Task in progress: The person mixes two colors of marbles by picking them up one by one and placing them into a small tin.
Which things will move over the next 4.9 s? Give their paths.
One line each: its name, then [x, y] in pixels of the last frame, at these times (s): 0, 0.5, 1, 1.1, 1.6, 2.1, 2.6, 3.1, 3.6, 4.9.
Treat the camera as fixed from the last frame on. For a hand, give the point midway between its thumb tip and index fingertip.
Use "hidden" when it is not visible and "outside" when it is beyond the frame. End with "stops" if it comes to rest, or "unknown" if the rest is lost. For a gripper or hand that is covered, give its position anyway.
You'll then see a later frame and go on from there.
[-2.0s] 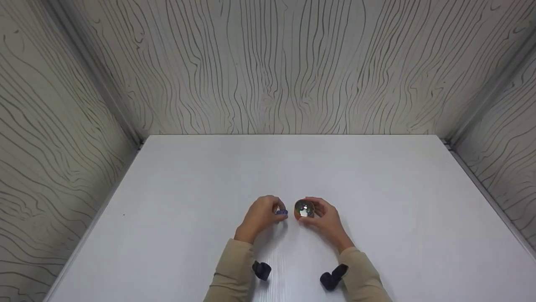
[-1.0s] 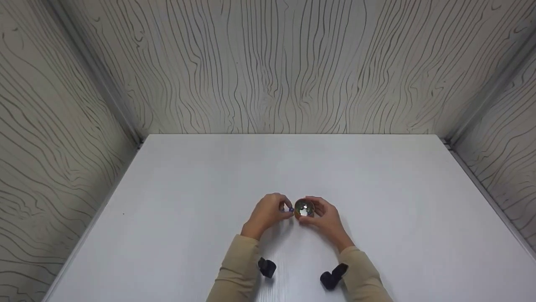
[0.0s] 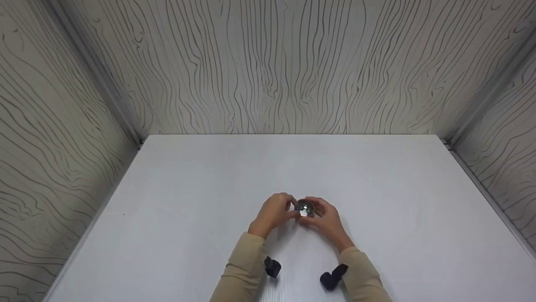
left hand: [304, 217] [305, 217] [305, 217] [305, 217] [300, 214] [293, 212] [289, 211] stops

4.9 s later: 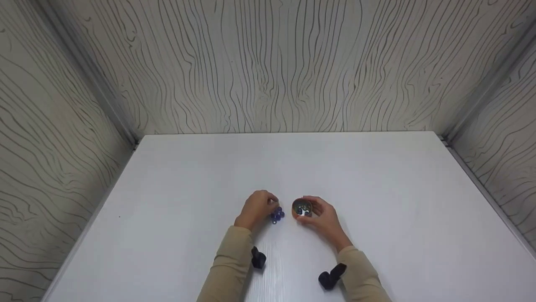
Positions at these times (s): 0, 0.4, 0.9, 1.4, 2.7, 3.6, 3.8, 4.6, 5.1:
small glass marble: [277, 206] [277, 205] [276, 204] [275, 203] [281, 203] [286, 203] [288, 203] [294, 206] [297, 206]
left hand: [283, 210] [282, 210] [282, 210] [282, 209] [288, 210] [293, 210] [295, 211] [300, 214] [303, 214]

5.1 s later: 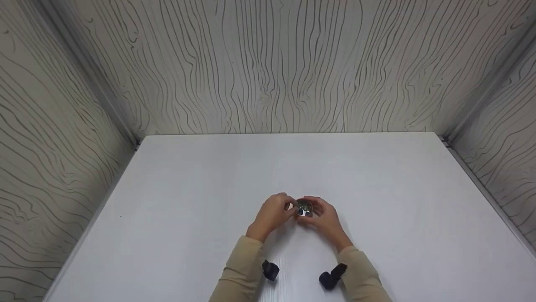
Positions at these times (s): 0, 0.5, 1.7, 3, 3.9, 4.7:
left hand: [303, 215] [304, 213] [301, 217] [287, 210] [279, 214] [274, 221]

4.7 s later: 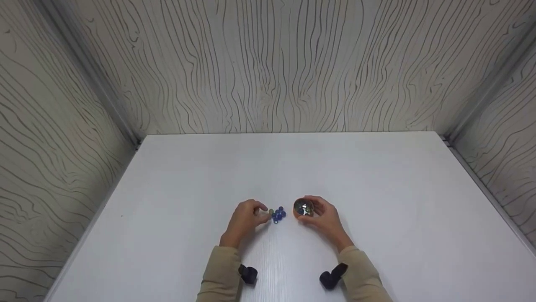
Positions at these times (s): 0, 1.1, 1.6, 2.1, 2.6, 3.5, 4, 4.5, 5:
yellow-green glass marble: [268, 215] [268, 216] [268, 216] [268, 216] [271, 214] [278, 212] [282, 210] [286, 209] [288, 208]
left hand: [275, 221] [274, 224] [273, 224] [274, 224] [276, 222] [284, 221] [288, 219] [292, 217] [293, 215]

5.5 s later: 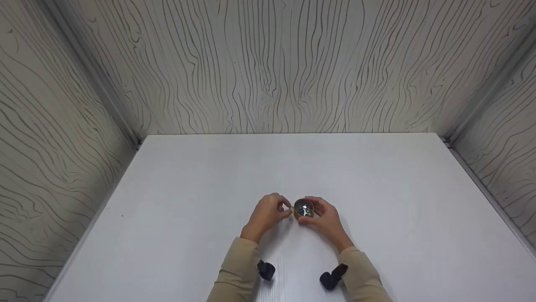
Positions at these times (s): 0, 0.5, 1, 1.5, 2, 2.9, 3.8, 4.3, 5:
left hand: [297, 217] [300, 217] [302, 217] [303, 217] [304, 218] [300, 217] [296, 215] [292, 213] [288, 212]

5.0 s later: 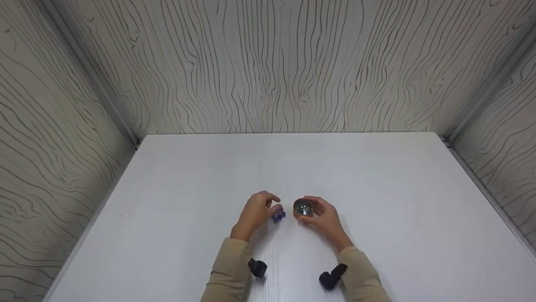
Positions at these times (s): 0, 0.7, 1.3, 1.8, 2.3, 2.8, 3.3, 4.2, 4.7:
left hand: [287, 211] [282, 212] [279, 214] [278, 215] [277, 216] [278, 217] [277, 216] [279, 213] [283, 212]

